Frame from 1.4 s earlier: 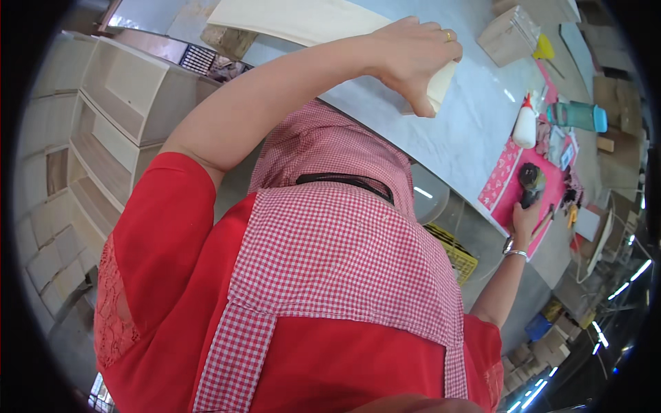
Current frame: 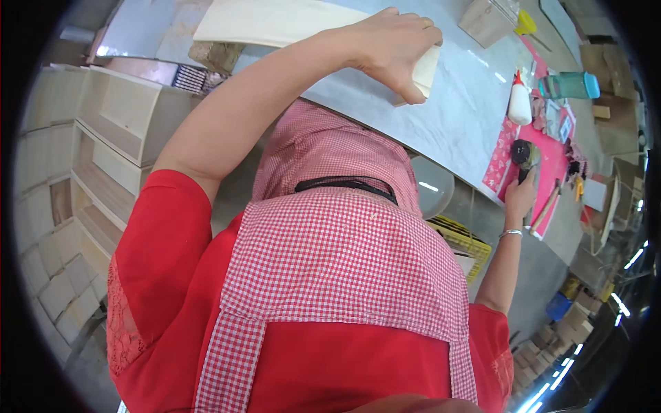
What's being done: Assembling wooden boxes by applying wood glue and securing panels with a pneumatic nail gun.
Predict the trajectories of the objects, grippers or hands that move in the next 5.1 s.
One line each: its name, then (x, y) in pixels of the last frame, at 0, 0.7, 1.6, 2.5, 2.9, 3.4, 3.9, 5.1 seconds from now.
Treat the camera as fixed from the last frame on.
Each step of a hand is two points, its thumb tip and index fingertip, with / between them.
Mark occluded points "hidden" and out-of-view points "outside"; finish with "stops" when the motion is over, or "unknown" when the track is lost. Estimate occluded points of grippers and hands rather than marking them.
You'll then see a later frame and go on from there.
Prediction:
pale wooden panel with end piece: (315, 25) (323, 25) (315, 28) (329, 26) (332, 25) (330, 25) (335, 25) (318, 18)
pneumatic nail gun: (526, 165) (537, 172) (537, 172) (537, 172) (537, 172) (537, 172) (537, 172) (541, 163)
left hand: (411, 91)/(432, 44) (399, 85)/(424, 36) (395, 88)/(421, 39) (392, 90)/(421, 40) (391, 87)/(420, 41) (390, 87)/(420, 42) (391, 88)/(419, 41) (402, 95)/(437, 45)
right hand: (517, 179)/(533, 168) (408, 100)/(417, 99) (398, 114)/(431, 94) (398, 95)/(455, 63) (386, 123)/(440, 72) (386, 115)/(444, 67) (377, 150)/(439, 89) (530, 176)/(537, 173)

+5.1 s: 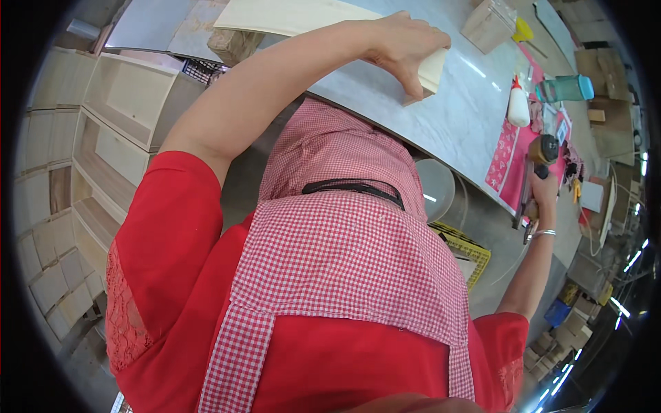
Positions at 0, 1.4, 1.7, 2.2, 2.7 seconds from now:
pale wooden panel with end piece: (333, 19) (343, 22) (342, 22) (345, 23) (354, 23)
left hand: (410, 94)/(442, 48) (402, 84)/(428, 39) stops
right hand: (530, 176)/(536, 174) (391, 87)/(422, 68) (389, 87)/(421, 66) (391, 88)/(424, 67) (390, 115)/(425, 87)

